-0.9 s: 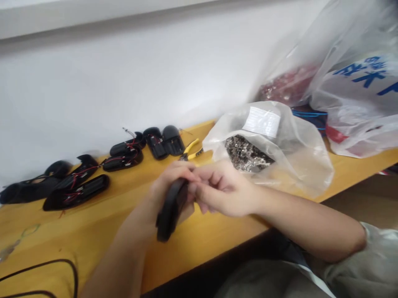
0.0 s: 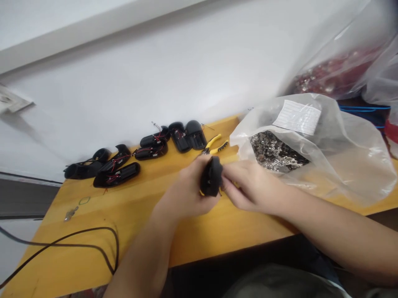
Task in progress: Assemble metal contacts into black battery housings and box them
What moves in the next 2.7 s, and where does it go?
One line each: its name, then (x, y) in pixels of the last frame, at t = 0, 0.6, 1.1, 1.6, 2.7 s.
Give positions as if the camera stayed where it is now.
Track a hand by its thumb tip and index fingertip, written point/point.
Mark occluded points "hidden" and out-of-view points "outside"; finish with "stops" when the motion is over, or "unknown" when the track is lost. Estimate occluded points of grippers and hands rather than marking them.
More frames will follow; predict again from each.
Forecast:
black battery housing: (211, 176) (222, 185) (228, 192) (214, 180) (211, 170)
left hand: (214, 190)/(218, 167) (216, 193)/(221, 174) (216, 197)/(222, 181) (216, 189)/(220, 171) (204, 176)/(210, 160)
right hand: (225, 178)/(228, 190) (232, 184)/(237, 195) (220, 194)/(229, 202) (220, 190)/(228, 197) (205, 176)/(217, 183)

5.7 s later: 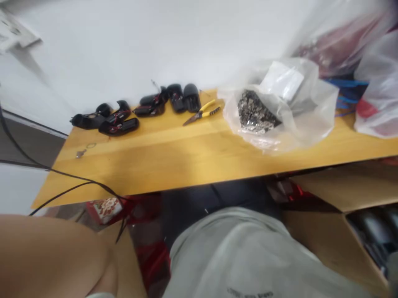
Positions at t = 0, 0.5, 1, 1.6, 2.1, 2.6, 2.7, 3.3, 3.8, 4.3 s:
black battery housing: (177, 98) (177, 98) (177, 98) (177, 98) (175, 95) (190, 106) (193, 103) (208, 103) (203, 104) (200, 110)

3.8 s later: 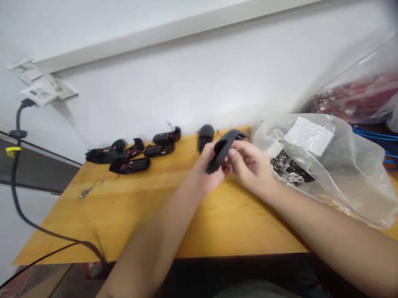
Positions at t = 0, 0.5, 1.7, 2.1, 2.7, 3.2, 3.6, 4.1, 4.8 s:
black battery housing: (224, 150) (221, 157) (239, 166) (234, 168) (235, 173) (242, 184) (237, 180) (245, 182) (226, 161)
right hand: (228, 152)/(223, 151) (227, 157)/(225, 158) (230, 167)/(230, 168) (229, 160)/(232, 167) (237, 167)/(241, 181) (238, 172)/(251, 189) (241, 172)/(251, 192) (244, 176)/(256, 191) (238, 166)/(243, 178)

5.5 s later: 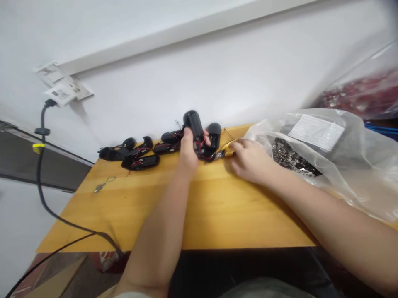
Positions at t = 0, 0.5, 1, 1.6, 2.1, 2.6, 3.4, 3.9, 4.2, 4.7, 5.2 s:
black battery housing: (198, 136) (191, 135) (183, 145) (206, 160) (207, 160) (209, 163) (206, 159) (205, 157) (203, 155) (206, 153) (207, 149)
yellow-handled pliers: (225, 152) (226, 164) (234, 167) (225, 176) (225, 178) (231, 184) (239, 182) (237, 172) (238, 174) (239, 175) (252, 184)
small metal contact: hidden hidden hidden hidden hidden hidden (223, 165) (216, 158) (215, 161) (208, 169) (217, 165)
left hand: (186, 126)/(208, 136) (173, 125)/(198, 131) (158, 125)/(196, 141) (193, 142)/(213, 162) (197, 143)/(216, 160) (200, 150)/(218, 170) unknown
right hand: (232, 161)/(230, 149) (227, 167)/(238, 169) (252, 177)/(270, 188) (239, 184)/(252, 201) (237, 186)/(241, 187) (232, 199)/(245, 211) (239, 195)/(248, 203) (238, 186)/(240, 190) (241, 185)/(243, 190) (255, 179)/(233, 168) (235, 168)/(232, 168)

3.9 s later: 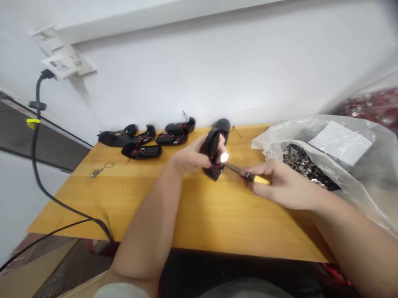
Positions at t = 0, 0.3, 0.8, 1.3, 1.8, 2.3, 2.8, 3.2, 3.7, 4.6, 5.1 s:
black battery housing: (213, 154) (211, 152) (213, 150) (218, 146) (233, 154) (239, 162) (244, 162) (248, 165) (266, 196) (263, 192) (271, 197)
yellow-handled pliers: (249, 175) (248, 177) (245, 177) (264, 191) (264, 191) (264, 191) (264, 191) (264, 191) hidden hidden hidden
small metal contact: (224, 156) (223, 159) (214, 167) (225, 164) (240, 161) (260, 156) (248, 165) (248, 169) hidden hidden hidden
left hand: (213, 168)/(219, 148) (219, 150)/(227, 144) (222, 156)/(222, 147) (236, 151)/(232, 136) (258, 159)/(250, 148) (233, 137)/(257, 150) (224, 137)/(254, 151) (234, 154)/(261, 163) (252, 263)/(294, 181) (243, 249)/(284, 171) (251, 270)/(283, 174)
right hand: (246, 190)/(247, 193) (249, 189)/(250, 194) (262, 183)/(239, 168) (245, 170)/(241, 169) (252, 160)/(254, 181) (258, 160)/(269, 177) (253, 175)/(249, 180) (253, 177)/(257, 186) (267, 194)/(262, 198) (258, 189)/(272, 201) (250, 201)/(266, 202)

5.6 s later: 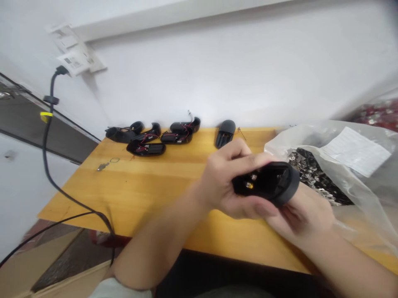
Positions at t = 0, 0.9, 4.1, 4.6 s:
black battery housing: (266, 183) (259, 189) hidden hidden
left hand: (269, 245)/(279, 164) (246, 241)/(281, 173) (220, 132)/(227, 136) (234, 155)/(238, 148)

